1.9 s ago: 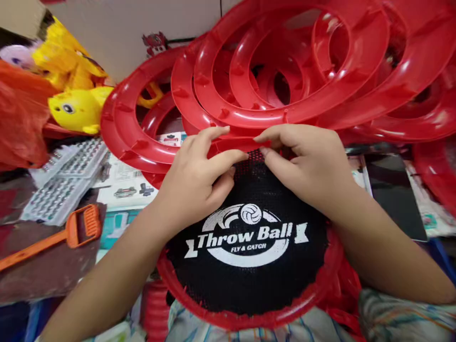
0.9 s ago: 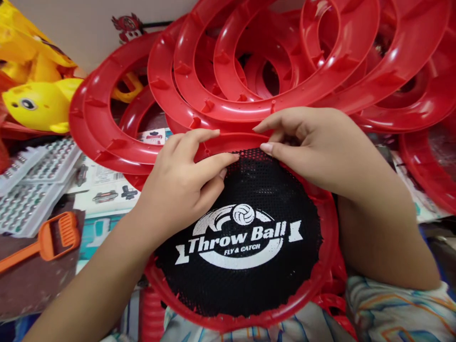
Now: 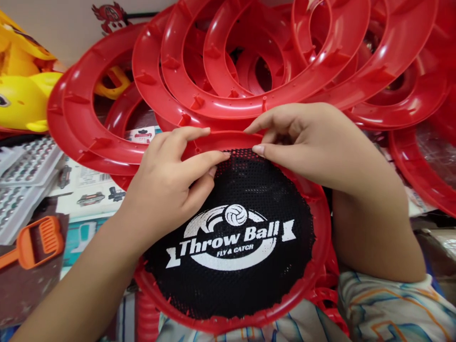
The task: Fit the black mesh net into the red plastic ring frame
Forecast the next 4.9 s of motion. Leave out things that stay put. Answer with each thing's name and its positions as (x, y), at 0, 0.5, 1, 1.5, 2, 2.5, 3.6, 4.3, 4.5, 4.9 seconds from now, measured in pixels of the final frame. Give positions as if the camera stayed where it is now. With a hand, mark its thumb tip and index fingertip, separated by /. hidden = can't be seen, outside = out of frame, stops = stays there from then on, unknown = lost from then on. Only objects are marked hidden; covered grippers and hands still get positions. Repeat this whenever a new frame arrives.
red plastic ring frame with pegs: (232, 231) (222, 236) (223, 239) (223, 238) (225, 237) (225, 240) (230, 236) stops
black Throw Ball mesh net: (229, 232) (222, 238) (213, 243) (214, 242) (215, 241) (218, 243) (228, 239) stops
left hand: (208, 167)/(226, 155) (182, 171)/(200, 143) (204, 163)/(213, 150) (223, 161)/(228, 158) (219, 162)/(226, 158) (215, 159)/(222, 153) (214, 142)/(213, 151) (213, 143)/(211, 153) stops
right hand: (261, 147)/(247, 140) (274, 159)/(289, 168) (247, 168)/(259, 173) (261, 166)/(267, 179) (268, 171)/(263, 179) (257, 168)/(259, 174) (238, 144)/(242, 153) (243, 140)/(250, 155) stops

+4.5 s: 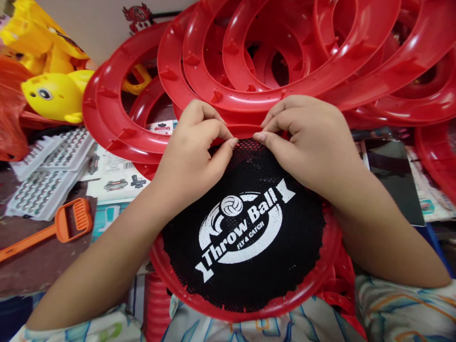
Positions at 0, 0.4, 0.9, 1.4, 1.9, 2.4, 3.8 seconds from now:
red plastic ring frame with pegs: (246, 224) (246, 223) (244, 228) (247, 228) (246, 222) (247, 224) (208, 245)
black Throw Ball mesh net: (242, 226) (243, 226) (240, 232) (241, 230) (241, 225) (243, 227) (208, 240)
left hand: (234, 134)/(230, 144) (233, 136)/(229, 146) (210, 140)/(216, 142) (251, 147)/(252, 154) (249, 138)/(247, 143) (242, 124)/(244, 105) (96, 303)/(131, 261)
right hand: (260, 129)/(265, 146) (261, 129)/(264, 145) (275, 152)/(278, 160) (276, 149)/(282, 160) (273, 141)/(278, 149) (278, 138)/(277, 145) (285, 97)/(287, 85)

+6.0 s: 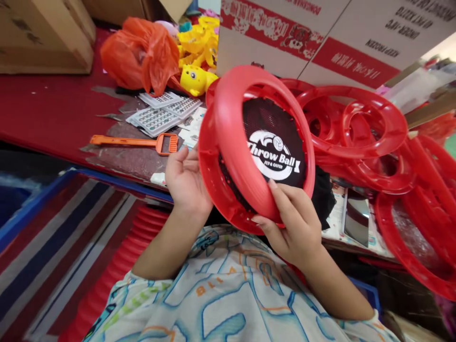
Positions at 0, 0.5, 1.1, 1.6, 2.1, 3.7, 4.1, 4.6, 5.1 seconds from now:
red plastic ring frame with pegs: (253, 157) (250, 185) (252, 182) (322, 179) (319, 181) (262, 162) (261, 164) (257, 176) (259, 261)
black Throw Ball mesh net: (269, 152) (264, 178) (263, 187) hidden hidden (265, 159) (263, 161) (256, 182) (247, 200)
red plastic ribbed cover ring: (265, 144) (449, 85) (285, 163) (334, 167) (323, 168) (265, 159) (265, 164) (256, 173) (253, 237)
left hand: (186, 144)/(201, 138) (222, 206)/(212, 162) (212, 157)/(208, 117) unknown
right hand: (256, 217)/(271, 177) outside/(424, 176) (307, 276)/(319, 215) (341, 291)/(342, 239) (331, 286)/(337, 238) (235, 220)/(239, 195) (236, 222)/(237, 202) (298, 203)/(347, 164) (305, 263)/(308, 224)

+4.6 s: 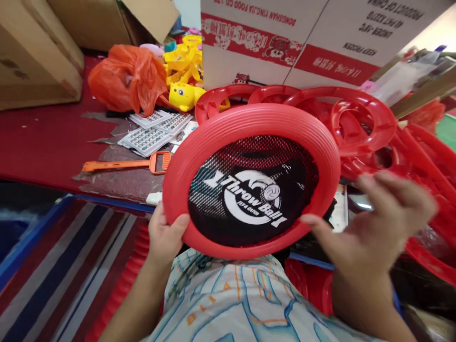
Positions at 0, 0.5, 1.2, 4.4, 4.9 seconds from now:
red plastic ring frame with pegs: (252, 185) (258, 282) (235, 262) (228, 257) (223, 267)
black Throw Ball mesh net: (252, 192) (244, 211) (234, 239) (226, 237) (221, 244)
red plastic ribbed cover ring: (252, 181) (258, 261) (236, 248) (228, 247) (223, 255)
right hand: (294, 212)/(335, 172) (305, 280)/(304, 237) (258, 277)/(263, 250) (248, 272)/(251, 244) (261, 287)/(259, 245)

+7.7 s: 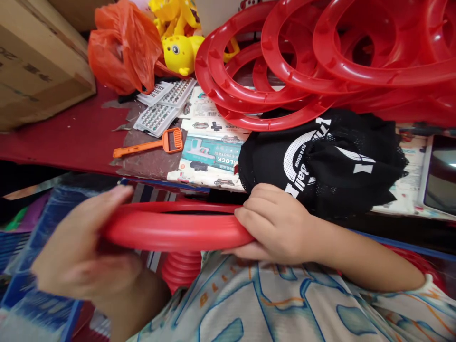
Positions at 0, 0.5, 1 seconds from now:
red plastic ring frame with pegs: (182, 231) (204, 229) (207, 220)
black Throw Ball mesh net: (196, 212) (211, 212) (207, 203)
red plastic ribbed cover ring: (182, 219) (204, 219) (207, 210)
right hand: (224, 255)/(239, 220) (247, 248)/(253, 219) (230, 255)/(231, 210)

